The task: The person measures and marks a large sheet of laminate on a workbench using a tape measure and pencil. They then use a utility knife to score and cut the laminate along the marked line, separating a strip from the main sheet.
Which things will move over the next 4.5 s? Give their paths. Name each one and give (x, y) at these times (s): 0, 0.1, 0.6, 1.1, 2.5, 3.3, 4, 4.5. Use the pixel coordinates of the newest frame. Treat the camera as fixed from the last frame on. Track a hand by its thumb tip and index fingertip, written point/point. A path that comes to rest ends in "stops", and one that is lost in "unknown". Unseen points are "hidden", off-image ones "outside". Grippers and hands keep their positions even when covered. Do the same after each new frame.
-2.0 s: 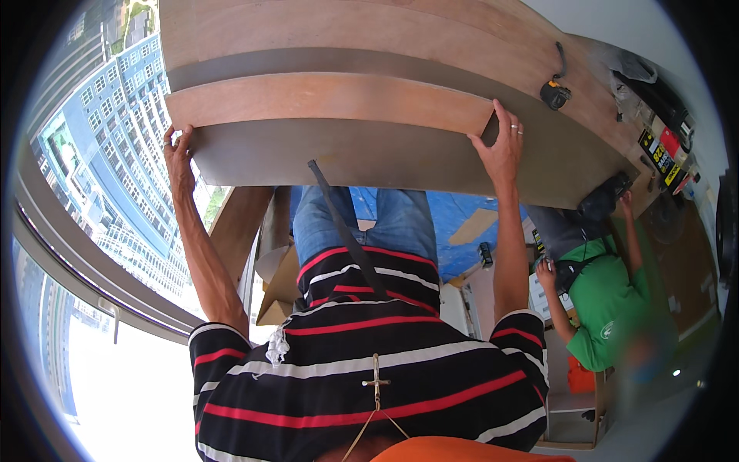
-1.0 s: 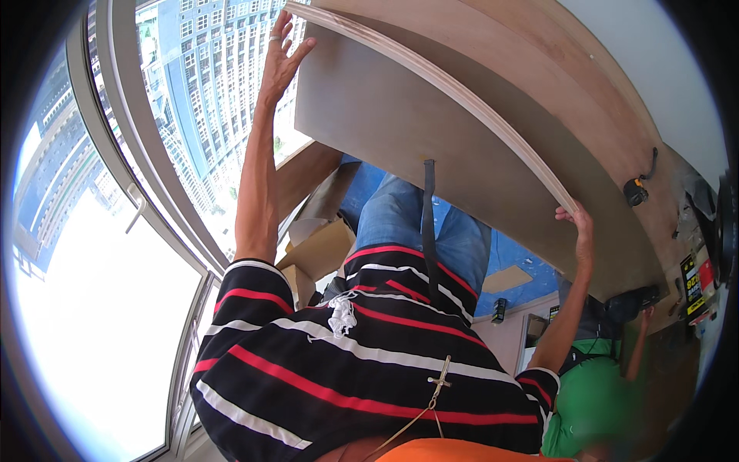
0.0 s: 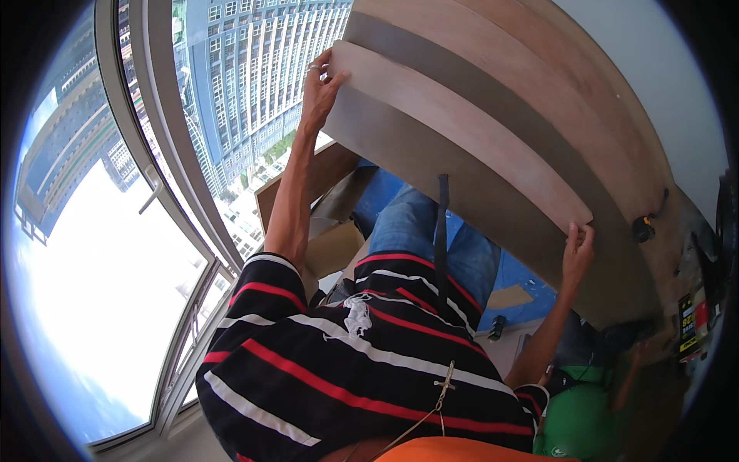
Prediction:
narrow plywood strip: (471, 125) (472, 120) (476, 114) (481, 131) (483, 127) (484, 117) (461, 109) (478, 117)
left hand: (350, 72)/(333, 52) (351, 69)/(333, 48) (350, 65)/(335, 43) (343, 62)/(326, 42) (342, 61)/(327, 40) (350, 61)/(335, 40) (362, 57)/(348, 35) (358, 57)/(344, 37)
right hand: (574, 224)/(576, 226) (576, 224)/(579, 225) (576, 225)/(579, 224) (572, 224)/(574, 224) (575, 221)/(579, 220) (579, 220)/(582, 217) stops

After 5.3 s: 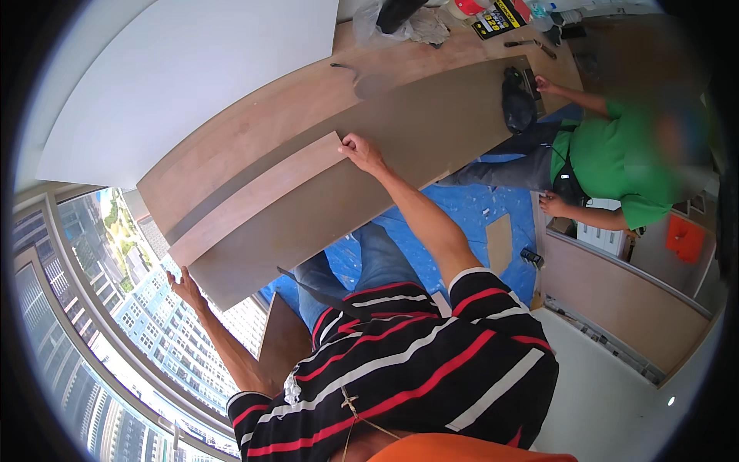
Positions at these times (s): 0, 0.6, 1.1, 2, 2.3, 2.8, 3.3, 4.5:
left hand: (182, 266)/(166, 273) (294, 216)/(277, 201) (442, 245)/(443, 227) (499, 258)/(499, 246) (461, 250)/(452, 243) (476, 262)/(466, 261) (506, 277)/(496, 279) (575, 127)/(566, 109)
right hand: (339, 149)/(345, 147) (434, 208)/(436, 203) (437, 269)/(436, 268) (484, 273)/(481, 271) (499, 275)/(496, 273) (528, 196)/(526, 195) (551, 141)/(548, 141) (534, 52)/(533, 45)

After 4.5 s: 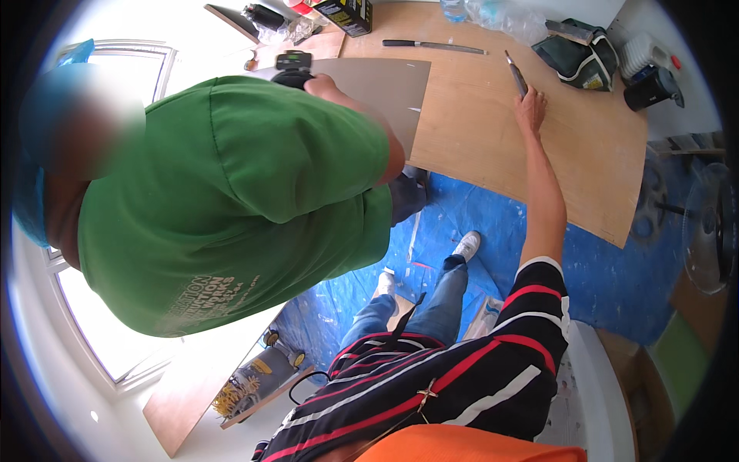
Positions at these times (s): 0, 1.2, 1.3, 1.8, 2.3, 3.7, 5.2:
black and orange utility knife: (517, 76) (316, 269) (271, 246) (195, 205) (178, 175) (172, 94) (177, 106)
large gray-brown laminate sheet: (393, 98) (393, 98) (393, 98) (393, 98) (393, 98) (274, 111) (271, 113)
left hand: (321, 165)/(333, 134) (282, 293)/(284, 286) (279, 294)/(281, 288) (272, 304)/(277, 302) (232, 240)/(237, 238) (205, 130)/(208, 130) (210, 119)/(214, 122)
right hand: (521, 97)/(528, 88) (344, 270)/(349, 267) (303, 249)/(306, 246) (211, 194)/(212, 199) (201, 175)/(197, 161) (204, 96)/(205, 93) (204, 114)/(207, 110)

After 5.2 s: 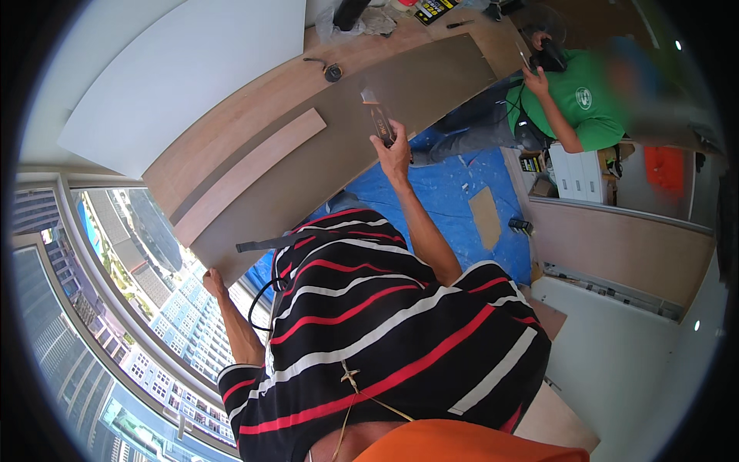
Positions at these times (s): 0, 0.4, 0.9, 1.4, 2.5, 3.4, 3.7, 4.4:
black and orange utility knife: (379, 119) (371, 115) (366, 121) (361, 123) (357, 134) (400, 130) (403, 124) (399, 124)
large gray-brown laminate sheet: (335, 144) (333, 146) (335, 150) (340, 143) (344, 146) (352, 143) stops
left hand: (211, 265)/(212, 270) (203, 267)/(211, 275) (204, 260)/(203, 260) (212, 253)/(207, 254) (227, 241)/(222, 244) (222, 245)/(216, 249) stops
right hand: (373, 137)/(388, 121) (368, 138)/(384, 122) (366, 145)/(380, 127) (363, 146)/(376, 127) (357, 155)/(367, 139) (391, 150)/(407, 139) (395, 145)/(411, 135) (389, 144)/(405, 134)

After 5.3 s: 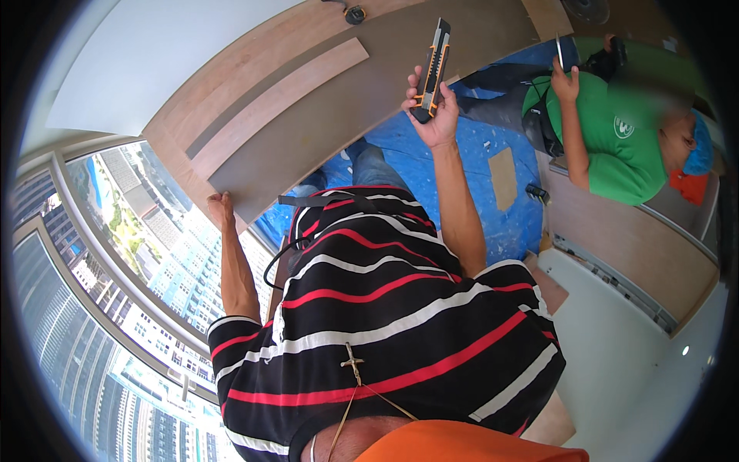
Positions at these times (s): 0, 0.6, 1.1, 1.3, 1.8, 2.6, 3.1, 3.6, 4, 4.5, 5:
narrow plywood strip: (275, 99) (275, 99) (275, 99) (275, 99) (275, 99) (281, 112) (286, 102) (286, 102) (286, 102) (286, 102) (277, 117)
black and orange utility knife: (433, 72) (474, 67) (486, 82) (482, 82) (459, 56) (393, 26) (444, 18) (449, 27) (450, 34) (429, 34) (343, 60)
large gray-brown laminate sheet: (364, 90) (363, 76) (363, 84) (367, 86) (389, 81) stops
left hand: (225, 192)/(219, 197) (223, 188)/(216, 193) (226, 194)/(219, 198) (229, 196)/(222, 200) (219, 198)/(217, 200) (234, 142)/(227, 151) (311, 51)/(306, 39) (448, 6)/outside (446, 19)/(444, 6) (283, 79)/(273, 79) (237, 148)/(228, 158)
right hand: (446, 83)/(419, 69) (481, 75)/(461, 62) (482, 91)/(470, 77) (478, 92)/(465, 78) (458, 66)/(443, 56) (402, 31)/(384, 35) (446, 23)/(433, 23) (448, 37)/(438, 35) (449, 41)/(439, 42) (432, 40)/(419, 40) (353, 73)/(349, 67)

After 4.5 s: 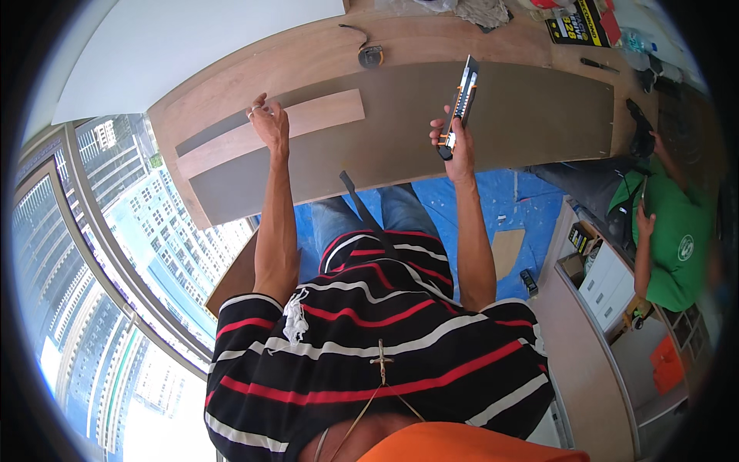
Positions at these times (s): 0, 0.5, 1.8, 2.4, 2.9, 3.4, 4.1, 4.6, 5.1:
black and orange utility knife: (460, 106) (347, 97) (306, 141) (329, 61) (203, 140) (201, 143) (198, 146) (199, 145) (221, 136)
left hand: (272, 102)/(266, 96) (222, 149)/(214, 153) (216, 154)/(210, 158) (217, 153)/(207, 157) (224, 150)/(214, 153) (225, 143)/(214, 153) (227, 138)/(214, 151) (224, 143)/(213, 151) (222, 150)/(211, 153)
right hand: (457, 119)/(445, 108) (350, 119)/(353, 107) (317, 152)/(317, 136) (328, 89)/(330, 77) (213, 138)/(213, 130) (208, 139)/(210, 132) (205, 142)/(205, 135) (208, 147)/(211, 137) (230, 135)/(233, 126)

